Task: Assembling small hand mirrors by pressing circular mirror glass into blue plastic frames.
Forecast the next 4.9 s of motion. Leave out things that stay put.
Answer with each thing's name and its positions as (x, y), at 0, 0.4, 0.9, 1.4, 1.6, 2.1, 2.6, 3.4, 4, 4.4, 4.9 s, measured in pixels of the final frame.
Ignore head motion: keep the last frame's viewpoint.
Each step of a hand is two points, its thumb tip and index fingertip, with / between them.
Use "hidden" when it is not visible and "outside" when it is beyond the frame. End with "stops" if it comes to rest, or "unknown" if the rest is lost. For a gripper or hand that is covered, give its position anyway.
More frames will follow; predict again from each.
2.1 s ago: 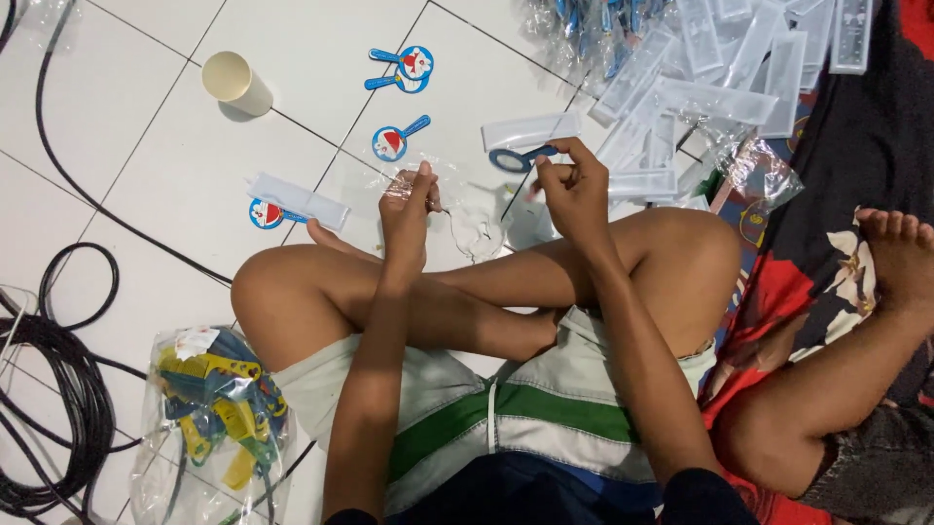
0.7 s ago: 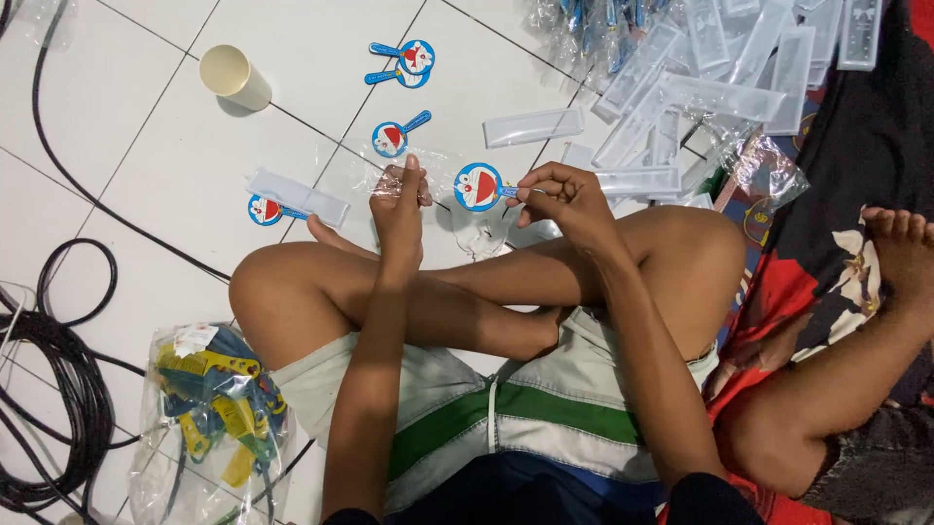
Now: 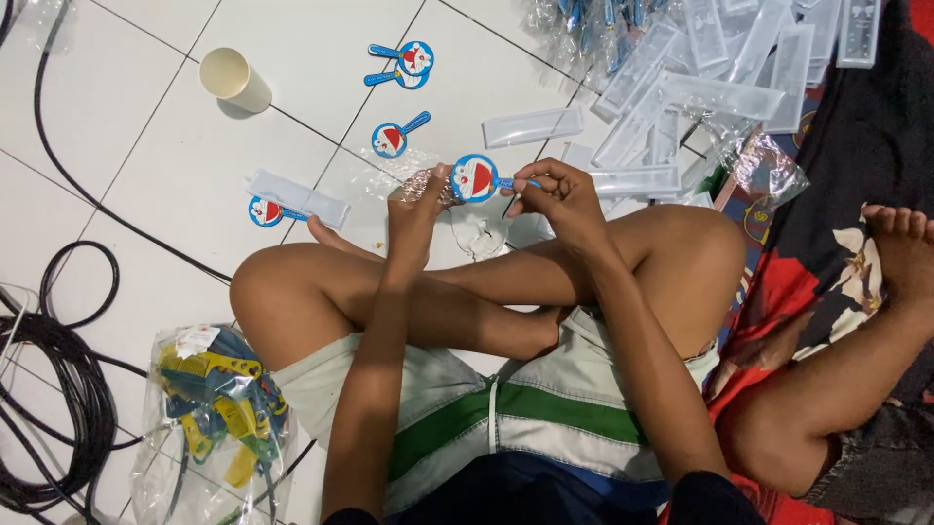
blue Doraemon hand mirror: (479, 179) (471, 181) (476, 193) (499, 168) (471, 175) (406, 191) (434, 190) (488, 181) (492, 185) (472, 207) (503, 222)
clear plastic sleeve: (409, 178) (408, 179) (425, 177) (442, 173) stops
crumpled white tissue: (474, 233) (474, 233) (474, 233) (474, 233) (471, 231) (465, 226) (472, 204) (500, 207) (502, 181) (472, 176) (495, 178)
left hand: (444, 165)/(452, 168) (450, 166)/(455, 171) (465, 176)/(466, 177) (448, 172)/(475, 211) (438, 160)/(478, 177) (355, 164)/(417, 149) (446, 170)/(441, 172) (500, 200)/(492, 156) (484, 193)/(488, 168) (465, 167)/(485, 194) (501, 198)/(502, 250)
right hand: (516, 187)/(516, 177) (506, 200)/(503, 192) (504, 205)/(494, 199) (526, 188)/(514, 183) (495, 203)/(484, 189) (472, 249)/(476, 211) (484, 209)/(473, 200) (490, 178)/(492, 186) (515, 149)/(511, 193) (490, 186)/(469, 163) (512, 154)/(518, 211)

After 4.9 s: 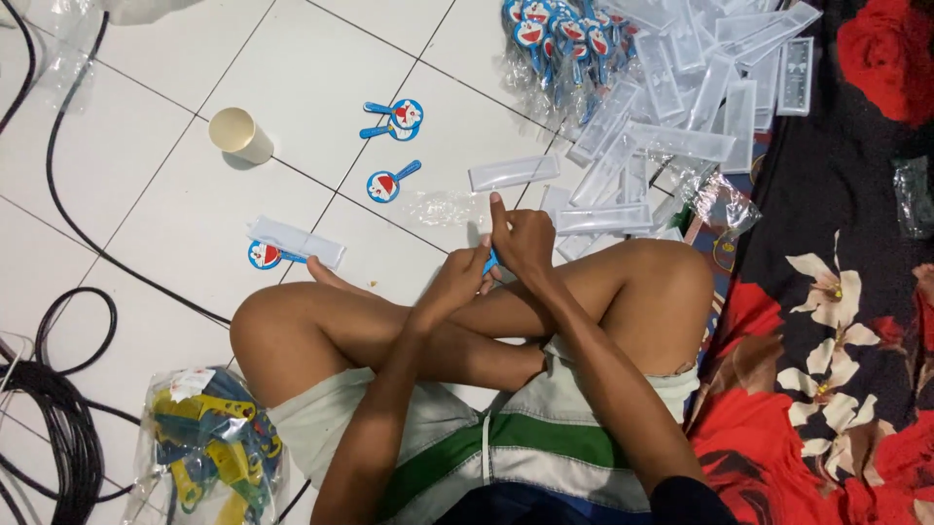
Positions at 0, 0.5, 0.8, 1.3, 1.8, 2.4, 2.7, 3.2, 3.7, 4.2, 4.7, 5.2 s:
blue Doraemon hand mirror: (492, 258) (496, 247) (497, 245) (499, 242) (496, 236) (489, 228) (495, 231) (506, 240) (469, 243) (434, 245) (426, 245) (427, 241)
crumpled white tissue: (483, 214) (500, 216) (511, 217) (515, 213) (489, 212) (460, 212) hidden hidden hidden hidden hidden hidden
left hand: (489, 236)/(492, 284) (494, 245)/(487, 288) (495, 245)/(484, 279) (498, 251)/(488, 283) (493, 246)/(495, 256) (476, 236)/(477, 242) (483, 239)/(485, 245) (487, 237)/(487, 227) (425, 221)/(443, 198) (421, 216)/(445, 198) (412, 212)/(434, 194) (408, 210)/(419, 180)
right hand: (497, 197)/(505, 248) (500, 194)/(505, 245) (484, 203)/(495, 244) (501, 194)/(508, 237) (514, 186)/(504, 234) (484, 213)/(472, 199) (493, 219)/(487, 193) (506, 196)/(494, 215) (440, 251)/(451, 232) (426, 275)/(440, 221) (419, 281)/(430, 223) (432, 259)/(444, 219)

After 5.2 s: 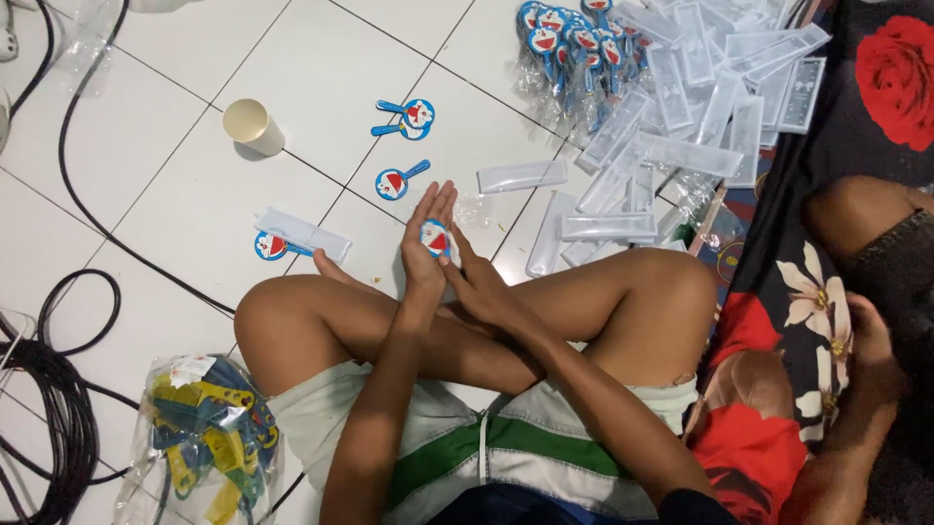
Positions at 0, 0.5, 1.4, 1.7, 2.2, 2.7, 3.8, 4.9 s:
blue Doraemon hand mirror: (436, 241) (445, 234) (448, 233) (455, 229) (453, 232) (447, 232) (451, 245) (453, 252)
crumpled white tissue: hidden hidden (469, 237) (471, 235) (472, 239) (478, 266) (465, 241) (465, 238)
left hand: (420, 209)/(432, 181) (446, 221)/(468, 210) (434, 213)/(473, 198) (439, 211)/(483, 200) (447, 208)/(485, 200) (432, 208)/(459, 192) (427, 210)/(468, 207) (435, 228)/(459, 231)
right hand: (441, 258)/(454, 220) (469, 234)/(461, 223) (462, 250)/(469, 239) (462, 246)/(461, 250) (460, 247)/(459, 252) (468, 253)/(464, 256) (453, 255)/(449, 252) (465, 242)/(467, 244)

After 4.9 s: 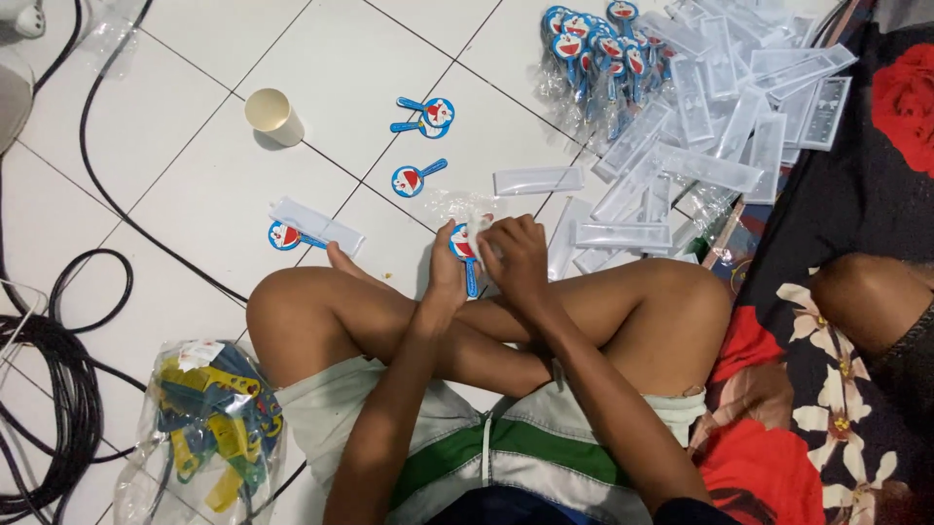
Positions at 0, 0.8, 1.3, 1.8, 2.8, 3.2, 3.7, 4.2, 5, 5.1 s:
blue Doraemon hand mirror: (464, 248) (467, 247) (467, 262) (469, 256) (477, 252) (473, 252) (471, 247) (460, 235) (447, 237) (446, 237)
crumpled white tissue: (479, 233) (471, 223) (470, 231) (468, 239) (478, 228) (473, 223) (467, 251) (501, 230) (472, 231) (467, 228)
left hand: (447, 222)/(471, 227) (452, 216)/(468, 230) (451, 212)/(468, 230) (453, 213)/(468, 231) (467, 211)/(470, 216) (463, 209)/(469, 219) (450, 204)/(473, 222) (431, 194)/(486, 202) (466, 207)/(471, 199) (451, 211)/(462, 203)
right hand: (479, 238)/(480, 240) (475, 221)/(477, 226) (460, 243)/(464, 248) (476, 240)/(479, 244) (481, 226)/(481, 229) (478, 218)/(480, 227) (470, 241)/(472, 248) (510, 214)/(505, 218) (480, 240)/(467, 245) (472, 245)/(461, 253)

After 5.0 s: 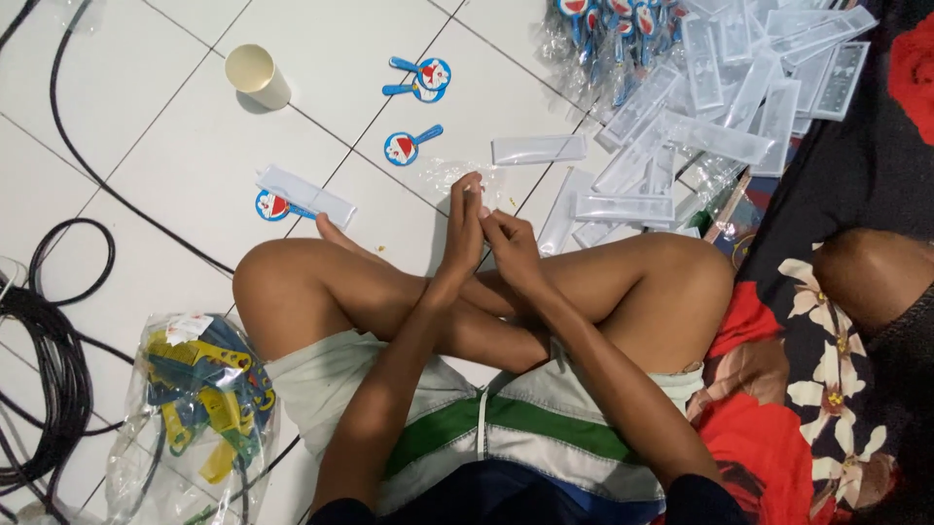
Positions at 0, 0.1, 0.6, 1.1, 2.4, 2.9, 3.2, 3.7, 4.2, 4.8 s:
blue Doraemon hand mirror: (453, 212) (451, 212) (443, 213) (440, 211) (524, 179) (567, 181) (566, 186) (550, 178) (547, 161) (525, 184)
clear plastic sleeve: (460, 179) (460, 179) (460, 179) (460, 179) (460, 179) (484, 197) (508, 205) (455, 181) (478, 196) (486, 197)
crumpled white tissue: (480, 207) (475, 204) (469, 217) (476, 247) (474, 204) (460, 257) stops
left hand: (473, 181)/(478, 172) (457, 185)/(468, 177) (413, 177)/(460, 176) (405, 172)/(455, 173) (477, 201)/(475, 186) (490, 218)/(499, 207) (498, 198)/(486, 201) (457, 161)/(462, 181) (488, 197)/(490, 194) (491, 202)/(494, 200)
right hand: (487, 216)/(472, 221) (478, 221)/(466, 229) (463, 247)/(460, 241) (464, 251)/(468, 253) (549, 187)/(546, 184) (579, 175)/(579, 175) (595, 170)/(590, 174) (579, 169)/(575, 171) (585, 158)/(576, 164) (559, 170)/(551, 177)

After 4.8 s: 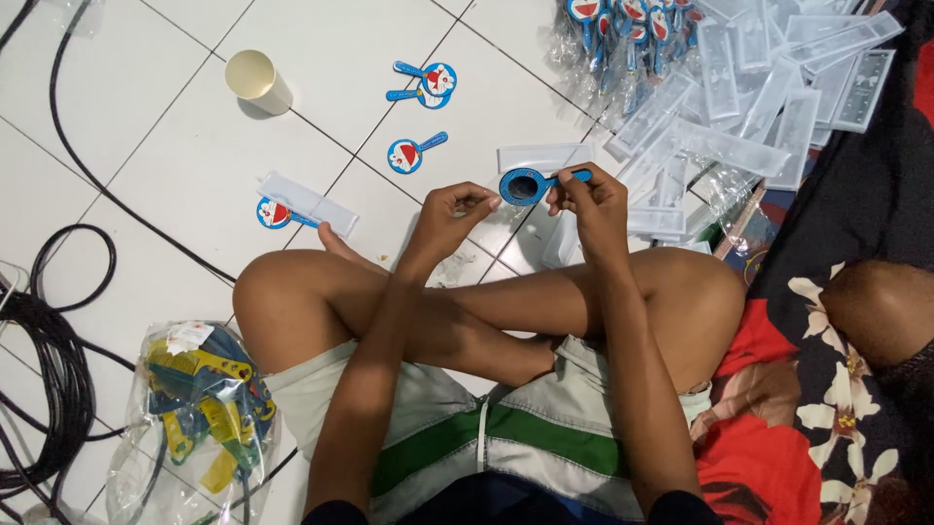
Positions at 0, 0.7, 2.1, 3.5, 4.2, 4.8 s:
blue Doraemon hand mirror: (528, 185) (508, 208) (508, 213) (492, 223) (486, 225) (493, 222)
clear plastic sleeve: (482, 209) (489, 218) (498, 223) (495, 223) (500, 222) (507, 217)
left hand: (493, 203)/(496, 201) (496, 206)/(498, 214) (498, 206)/(503, 207) (497, 204)/(503, 203) (499, 221)/(500, 215) (510, 236)/(498, 194)
right hand: (564, 172)/(555, 178) (537, 187)/(529, 200) (535, 181)/(545, 172) (535, 191)/(531, 187) (527, 195)/(526, 187) (518, 204)/(512, 200)

